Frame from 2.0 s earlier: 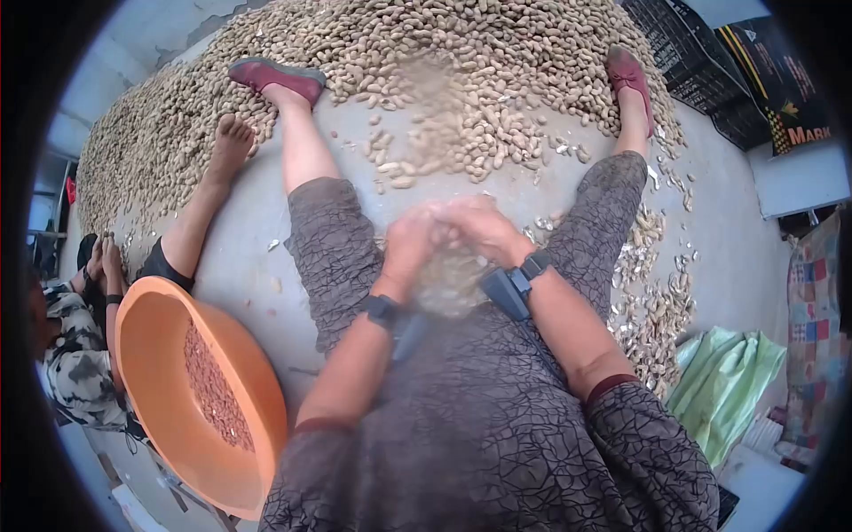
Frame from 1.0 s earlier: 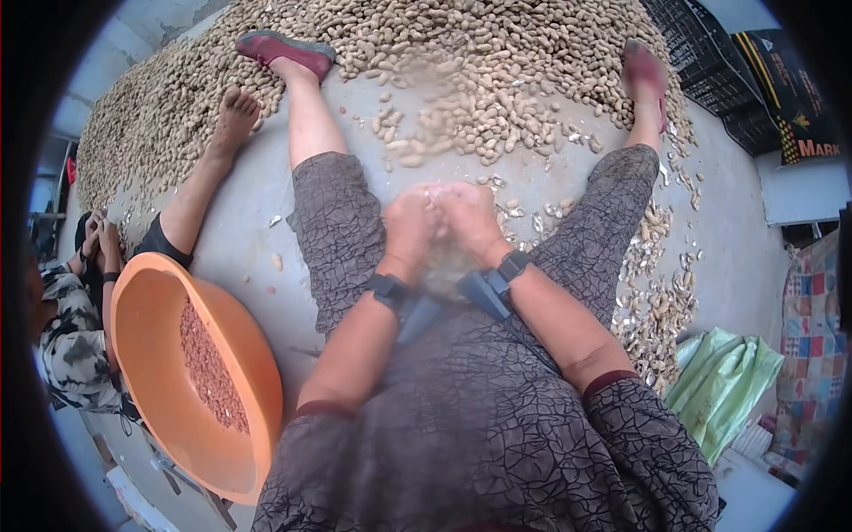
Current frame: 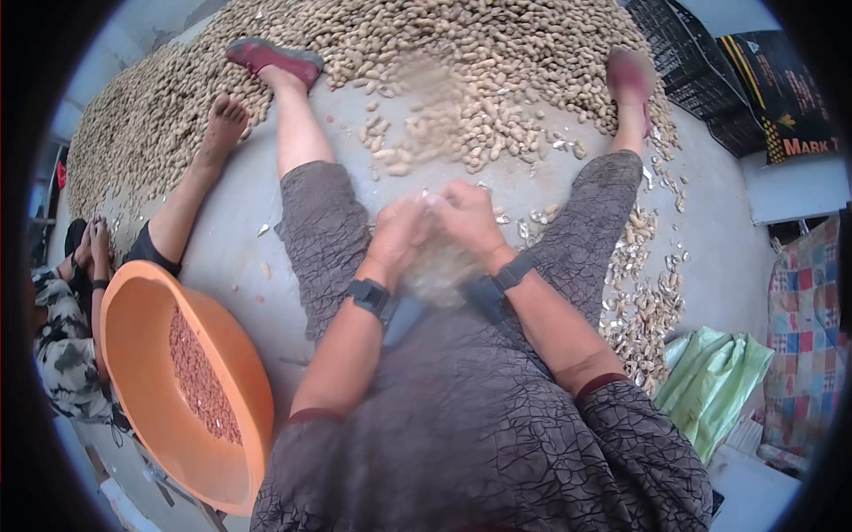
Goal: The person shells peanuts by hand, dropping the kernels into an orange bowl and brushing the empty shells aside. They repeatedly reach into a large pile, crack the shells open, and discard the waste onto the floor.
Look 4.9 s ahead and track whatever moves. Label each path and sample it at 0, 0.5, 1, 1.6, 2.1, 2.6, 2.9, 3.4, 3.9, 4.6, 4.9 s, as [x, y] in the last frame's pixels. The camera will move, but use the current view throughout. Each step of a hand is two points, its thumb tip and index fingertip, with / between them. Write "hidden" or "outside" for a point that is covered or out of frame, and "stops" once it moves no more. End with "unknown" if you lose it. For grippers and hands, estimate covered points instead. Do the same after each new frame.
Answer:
peanut pod: hidden hidden hidden hidden [516, 159] [448, 199] [448, 201] [446, 209] [440, 207] [445, 205] hidden
left hand: [418, 195]/[430, 202] [419, 203]/[430, 211] [417, 203]/[428, 212] [419, 209]/[430, 211] [423, 208]/[433, 210] [442, 208]/[447, 204] [447, 212]/[450, 210] [447, 212]/[449, 209] [433, 211]/[438, 209] [418, 207]/[429, 207] [415, 208]/[428, 205]
right hand: [430, 197]/[435, 204] [469, 195]/[480, 197] [569, 146]/[575, 141] [535, 145]/[538, 143] [521, 152]/[517, 148] [441, 196]/[454, 201] [449, 196]/[451, 200] [449, 212]/[448, 209] [448, 209]/[447, 207] [459, 218]/[458, 222] [504, 161]/[506, 154]

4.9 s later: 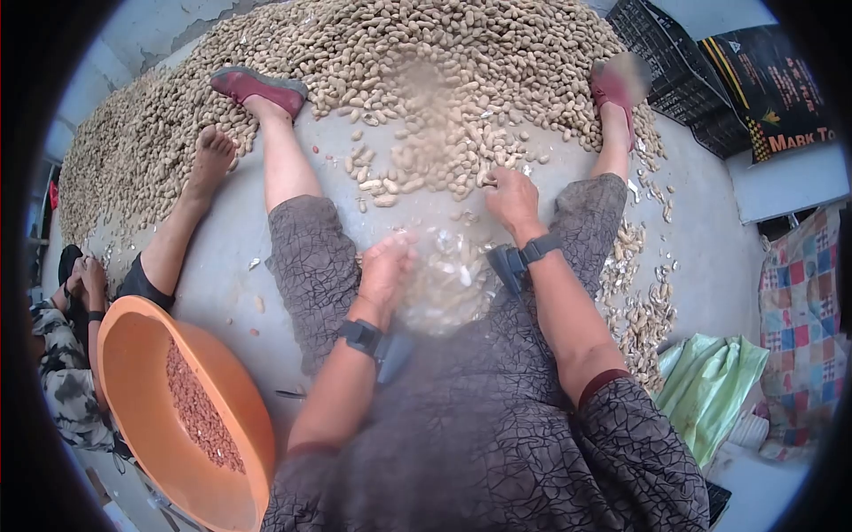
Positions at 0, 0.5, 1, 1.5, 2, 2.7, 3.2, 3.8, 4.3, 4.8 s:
peanut pod: hidden [486, 178] [425, 234] [430, 233] hidden hidden hidden [424, 232] stops
left hand: [403, 241]/[416, 237] [402, 238]/[417, 236] [413, 241]/[420, 241] [420, 247]/[429, 236] [428, 253]/[441, 241] [426, 256]/[439, 236] [422, 261]/[438, 251] [417, 239]/[428, 228] [418, 244]/[430, 228] [408, 246]/[422, 229]
right hand: [490, 189]/[491, 181] [479, 187]/[482, 186] [416, 244]/[425, 238] [422, 245]/[423, 231] [423, 250]/[411, 248] [420, 251]/[409, 251] [425, 246]/[417, 248] [427, 238]/[424, 246] [421, 240]/[418, 247] [419, 239]/[421, 251]

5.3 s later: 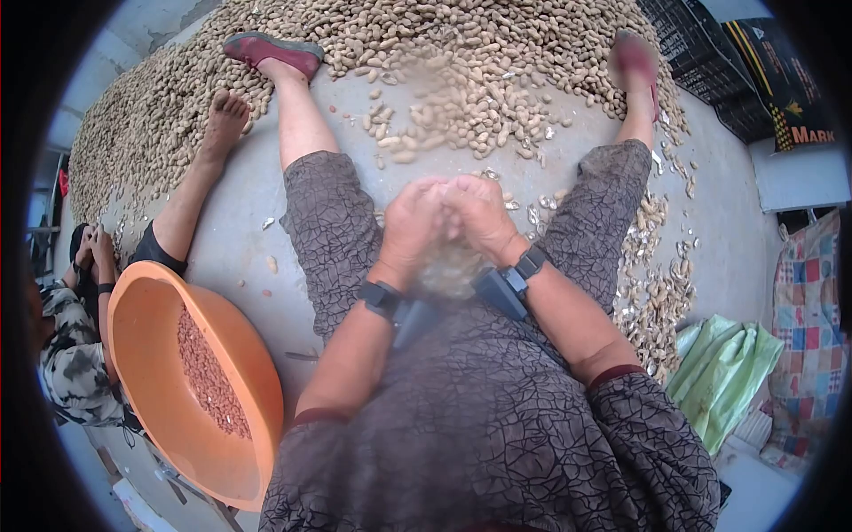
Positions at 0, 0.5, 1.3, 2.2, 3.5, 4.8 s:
left hand: [434, 190]/[443, 180] [416, 182]/[433, 181] [425, 189]/[435, 197] [426, 194]/[436, 193] [445, 198]/[450, 197] [439, 207]/[446, 209]
right hand: [443, 189]/[443, 202] [435, 194]/[433, 203] [441, 206]/[450, 201] [529, 161]/[528, 154] [454, 198]/[451, 193] [455, 202]/[453, 208]

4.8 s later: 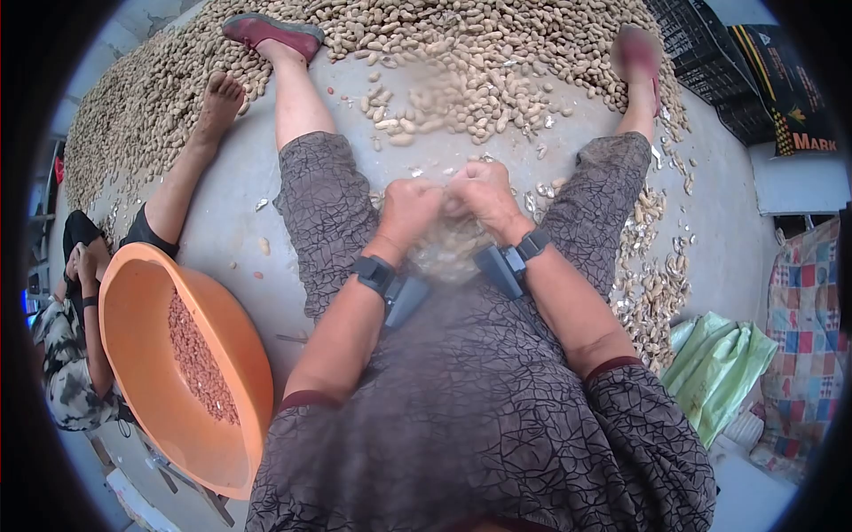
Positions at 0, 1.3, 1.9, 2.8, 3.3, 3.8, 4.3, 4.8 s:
peanut pod: [446, 184] [451, 165] hidden hidden hidden hidden hidden hidden
peanut pod: hidden hidden hidden hidden [510, 160] [492, 168] [469, 176] [463, 180]
left hand: [436, 190]/[443, 193] [428, 173]/[440, 177] [191, 231]/[203, 225] [341, 158]/[342, 145] [484, 166]/[483, 159] [468, 167]/[472, 159] [459, 181]/[465, 173] [458, 184]/[466, 183]
right hand: [453, 185]/[451, 190] [466, 165]/[464, 161] [509, 182]/[508, 179] [512, 166]/[512, 168] [523, 169]/[525, 167] [497, 167]/[497, 168] [475, 177]/[473, 179] [469, 183]/[467, 181]

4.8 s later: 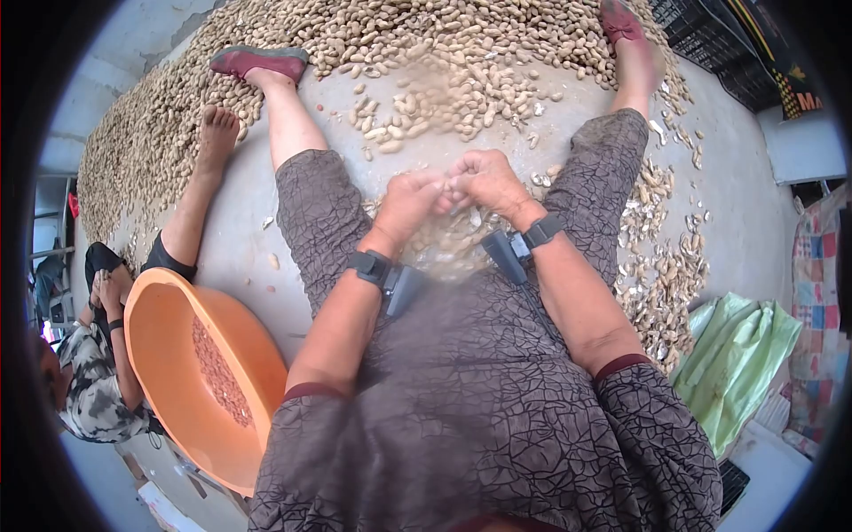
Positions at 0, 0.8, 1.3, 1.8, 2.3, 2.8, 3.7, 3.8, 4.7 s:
peanut pod: [447, 180] [446, 186] [430, 178] [442, 184] [436, 189] hidden hidden hidden hidden
peanut pod: hidden hidden hidden hidden hidden hidden [472, 127] [471, 125] [437, 129]
left hand: [442, 184]/[452, 182] [445, 190]/[446, 201] [418, 176]/[426, 176] [438, 198]/[449, 191] [429, 185]/[446, 182] [419, 189]/[432, 176] [395, 143]/[408, 133] [394, 144]/[407, 134] [421, 138]/[428, 133]
right hand: [452, 182]/[451, 180] [451, 189]/[452, 192] [451, 172]/[446, 171] [449, 180]/[441, 178] [441, 188]/[437, 187] [479, 136]/[476, 137] [470, 135]/[476, 124] [470, 131]/[475, 123] [444, 127]/[448, 125]

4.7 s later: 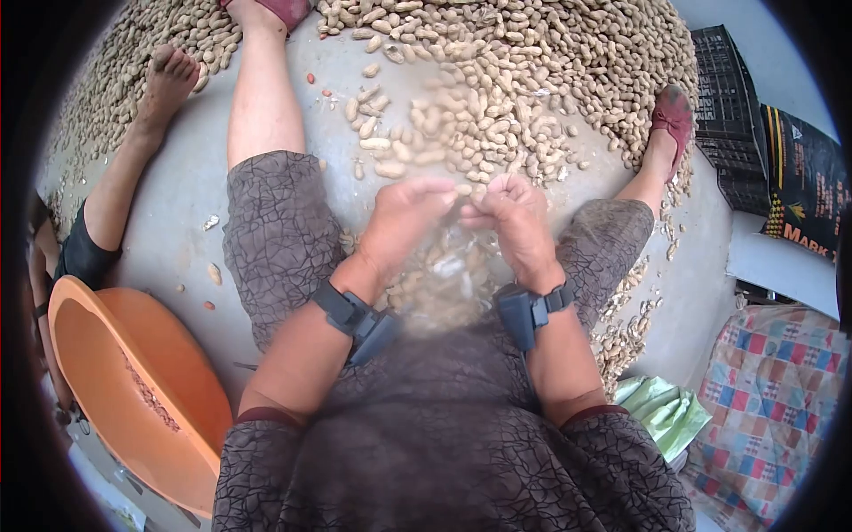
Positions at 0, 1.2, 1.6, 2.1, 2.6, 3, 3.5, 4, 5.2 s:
peanut pod: [471, 192] [467, 194] [462, 194] [448, 184] [448, 196] [450, 196] [446, 196] [444, 192] [488, 201]
left hand: [449, 198]/[457, 189] [463, 206]/[480, 196] [448, 217]/[467, 201] [437, 182]/[451, 173] [442, 196]/[441, 193] [440, 194]/[444, 197] [435, 187]/[449, 191] [422, 176]/[440, 186] [445, 235]/[442, 252]
right hand: [481, 194]/[486, 192] [457, 201]/[445, 177] [456, 195]/[442, 189] [446, 197]/[435, 188] [447, 204]/[451, 210] [450, 210]/[448, 214] [445, 209]/[446, 210] [455, 204]/[460, 199] [489, 200]/[475, 189]

